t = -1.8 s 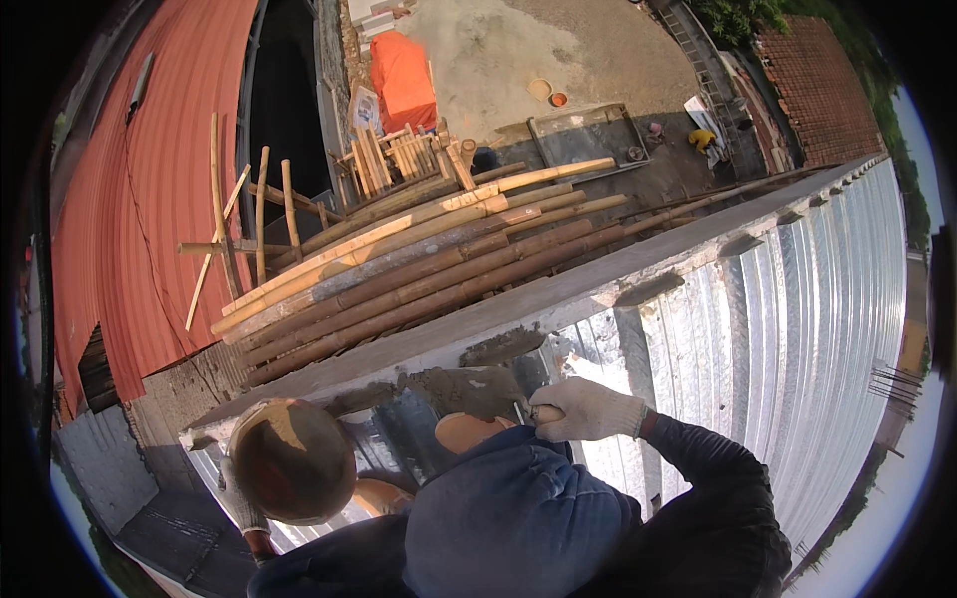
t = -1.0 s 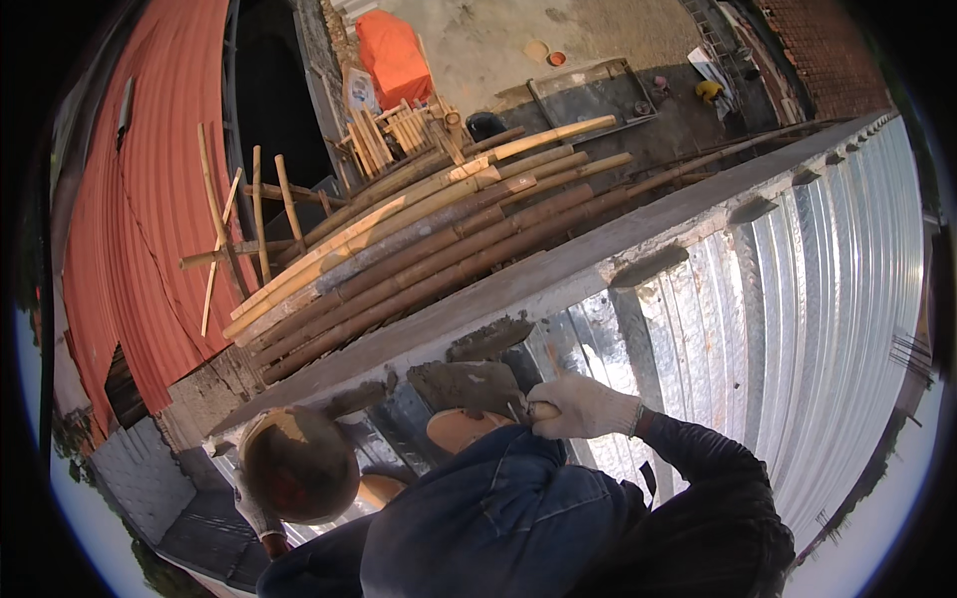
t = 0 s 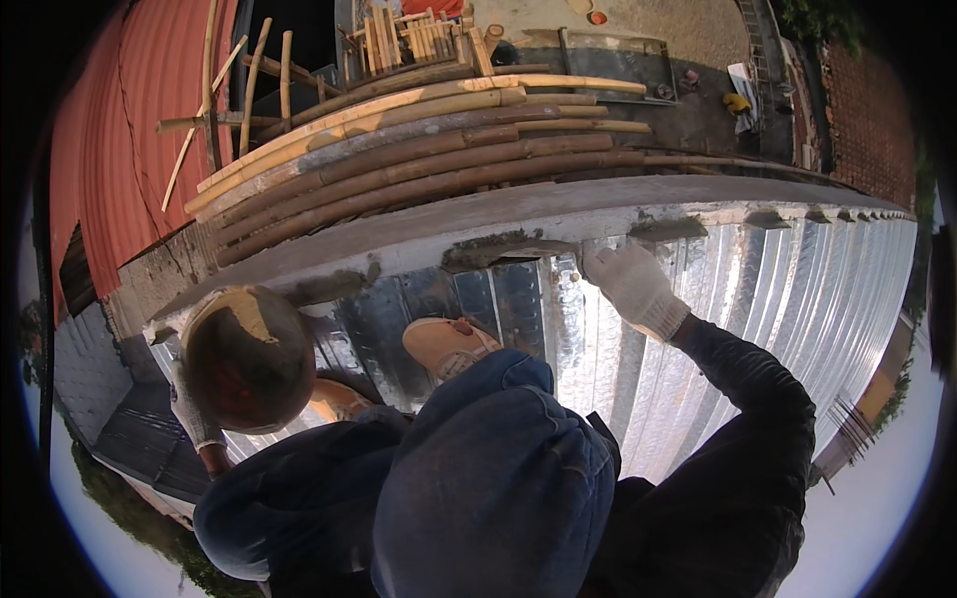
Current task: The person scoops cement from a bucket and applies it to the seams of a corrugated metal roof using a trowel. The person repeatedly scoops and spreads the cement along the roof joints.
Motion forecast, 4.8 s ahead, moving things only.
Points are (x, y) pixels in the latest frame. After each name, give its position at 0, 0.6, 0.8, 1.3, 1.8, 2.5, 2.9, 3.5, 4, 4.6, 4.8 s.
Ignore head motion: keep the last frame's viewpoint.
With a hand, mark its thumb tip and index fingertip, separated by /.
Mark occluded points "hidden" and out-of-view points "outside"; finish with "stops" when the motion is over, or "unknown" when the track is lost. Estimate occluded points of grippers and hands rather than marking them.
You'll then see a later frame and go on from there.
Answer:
orange cement bucket: (248, 360) (259, 349) stops
metal trowel with wooden handle: (535, 251) (581, 254) (533, 236) (518, 240) (503, 241) (543, 244) (452, 239) (498, 206) (536, 245) (534, 208) (523, 216)
left hand: (179, 366)/(186, 357) (190, 362)/(194, 352) (191, 360)/(196, 350) (191, 362)/(197, 350) (198, 364)/(194, 348) (198, 364)/(194, 349) (195, 361)/(191, 344) (190, 362)/(191, 347) stops
right hand: (601, 276)/(596, 266) (662, 307)/(660, 296) (612, 279)/(608, 268) (594, 266)/(598, 252) (569, 260)/(561, 244) (613, 287)/(613, 272) (517, 201)/(505, 193) (576, 158)/(558, 160) (608, 260)/(600, 249) (607, 234)/(599, 215) (596, 228)/(586, 211)

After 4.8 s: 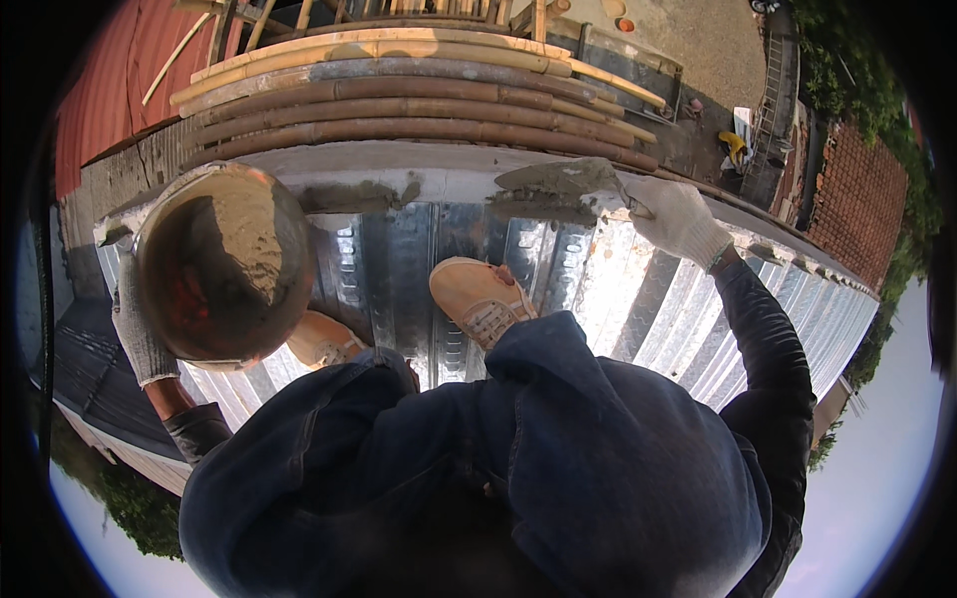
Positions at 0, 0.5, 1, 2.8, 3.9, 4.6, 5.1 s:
metal trowel with wooden handle: (571, 181) (581, 203) (593, 195) (542, 220) (531, 191) (522, 190) (520, 187)
left hand: (135, 277)/(136, 255) (138, 280)/(136, 256) (133, 279)/(133, 258) (134, 271)/(148, 262) (143, 268)/(158, 265) (139, 271)/(153, 264) (137, 279)/(149, 264)
right hand: (642, 213)/(633, 194) (653, 238)/(649, 226) (659, 229)/(655, 219) (546, 303)/(556, 297) (519, 266)/(530, 269) (512, 266)/(523, 267) (518, 266)/(531, 263)

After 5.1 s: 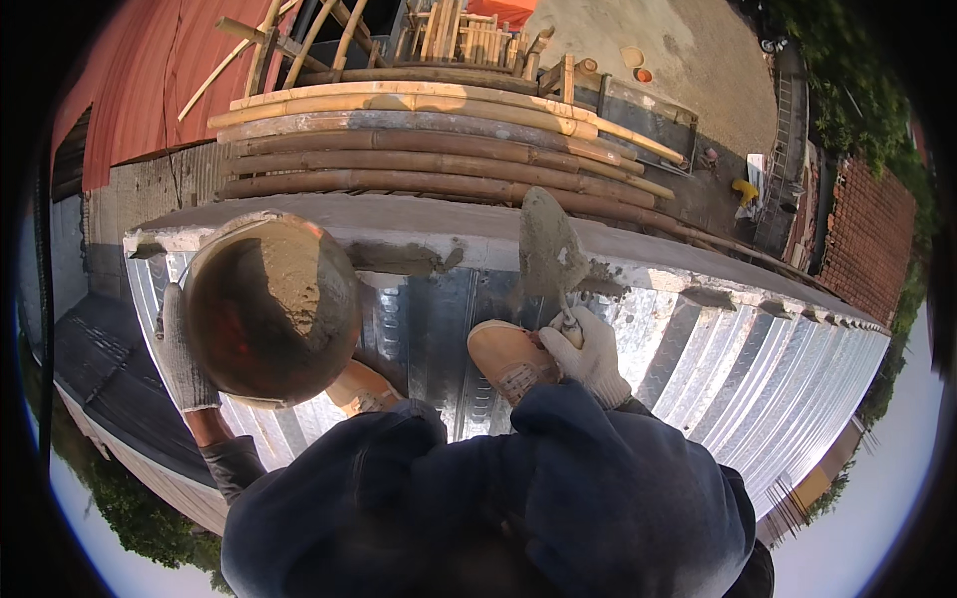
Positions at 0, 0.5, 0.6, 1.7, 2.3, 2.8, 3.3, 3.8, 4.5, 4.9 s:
orange cement bucket: (271, 309) (267, 310) (264, 312) (258, 308) (260, 308) (256, 307) (250, 308) (251, 308) (252, 306) (266, 307)
metal trowel with wooden handle: (553, 256) (623, 254) (616, 256) (636, 271) (651, 258) (622, 289) (642, 301) (651, 302) (629, 315) (602, 305)
left hand: (173, 301)/(185, 289) (173, 310)/(174, 289) (172, 312)/(172, 290) (169, 308)/(168, 286) (169, 308)/(170, 287) (167, 306)/(165, 284) (167, 303)/(166, 282) (166, 304)/(165, 283) (173, 310)/(163, 285) (170, 304)/(171, 285)
right hand: (548, 330)/(559, 327) (657, 302)/(665, 295) (655, 301)/(663, 294) (669, 322)/(681, 313) (673, 312)/(685, 307) (667, 326)/(674, 322) (676, 349)/(688, 345) (634, 363)/(643, 362) (621, 387)/(629, 386) (588, 379)/(600, 378)

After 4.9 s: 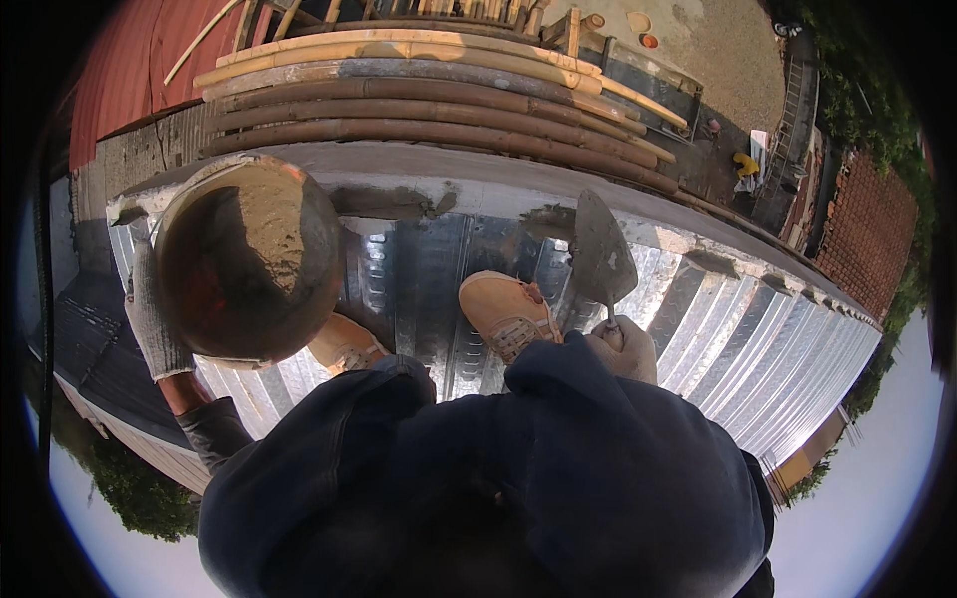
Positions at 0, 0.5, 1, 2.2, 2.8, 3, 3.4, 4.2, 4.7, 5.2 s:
orange cement bucket: (248, 262) (257, 275) (258, 283) (266, 291) (273, 258) (265, 258) (267, 259) (267, 287) (258, 289) (270, 265)
metal trowel with wooden handle: (603, 260) (478, 175) (478, 176) (391, 216) (436, 225) (342, 253) (294, 299) (377, 173) (395, 219) (392, 217)
left hand: (149, 267)/(151, 247) (158, 295)/(166, 282) (163, 317)/(171, 298) (167, 325)/(183, 305) (170, 280)/(181, 265) (171, 269)/(182, 259) (186, 265)/(193, 258) (178, 335)/(185, 315) (168, 329)/(181, 307) (170, 304)/(175, 286)
right hand: (585, 338)/(597, 337) (520, 259)/(545, 246) (493, 255)/(516, 251) (470, 263)/(464, 245) (513, 285)/(522, 263) (436, 288)/(437, 255) (357, 329)/(354, 299) (453, 242)/(457, 206) (484, 271)/(476, 254) (497, 287)/(494, 256)

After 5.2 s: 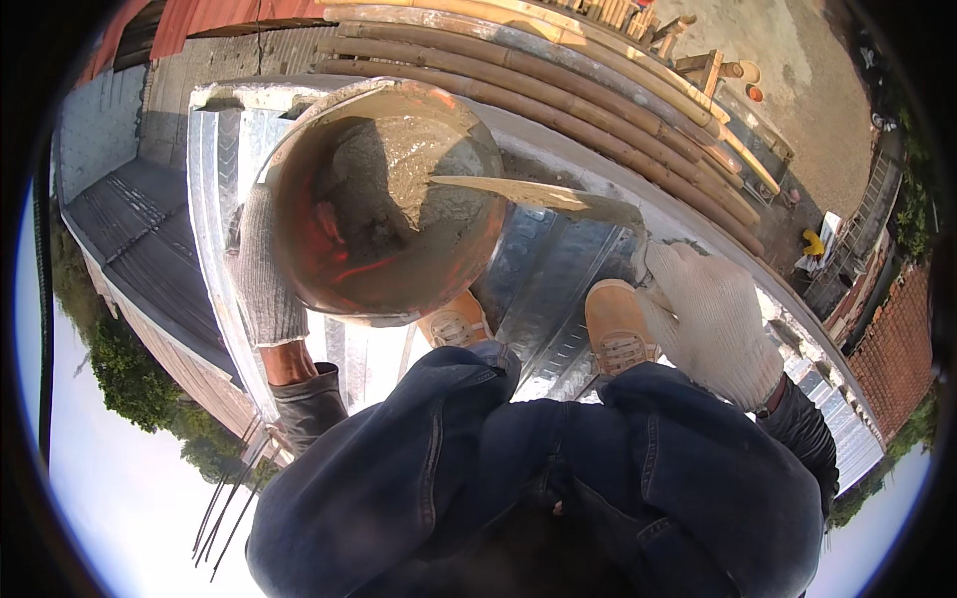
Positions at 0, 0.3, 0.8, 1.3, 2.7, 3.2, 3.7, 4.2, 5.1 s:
orange cement bucket: (386, 202) (395, 190) (399, 188) (358, 216) (347, 211) stops
metal trowel with wooden handle: (561, 200) (461, 191) (431, 240) (575, 150) (566, 186) (570, 177) (537, 205) (540, 175) (552, 150)
left hand: (254, 208)/(264, 189) (276, 161)/(283, 149) (276, 151)/(290, 146) (239, 224)/(256, 206) (232, 209)/(253, 193) stops
right hand: (644, 306)/(651, 276) (560, 264)/(527, 211) (523, 289)/(510, 237) (625, 262)/(639, 229) (640, 269)/(637, 244) (624, 274)/(630, 250) (602, 296)/(598, 266) (585, 240)/(573, 262) (606, 239)/(612, 215)

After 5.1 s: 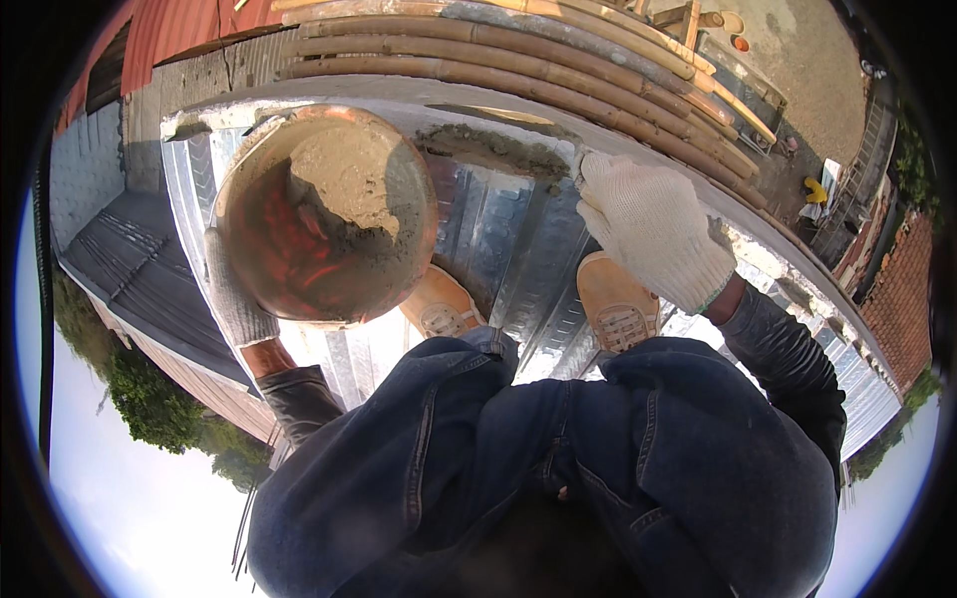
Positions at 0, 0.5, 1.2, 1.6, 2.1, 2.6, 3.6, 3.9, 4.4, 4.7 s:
metal trowel with wooden handle: (520, 124) (507, 176) (581, 193) (647, 219) (643, 190) (636, 187) (518, 157) (568, 187) (499, 161) (552, 121)
right hand: (589, 210)/(592, 184) (600, 268)/(587, 237) (645, 278)/(654, 262) (717, 266)/(720, 258) (714, 248)/(718, 236) (666, 275)/(683, 263) (611, 238)/(610, 218) (638, 272)/(638, 250) (576, 231)/(563, 203) (639, 217)/(639, 182)

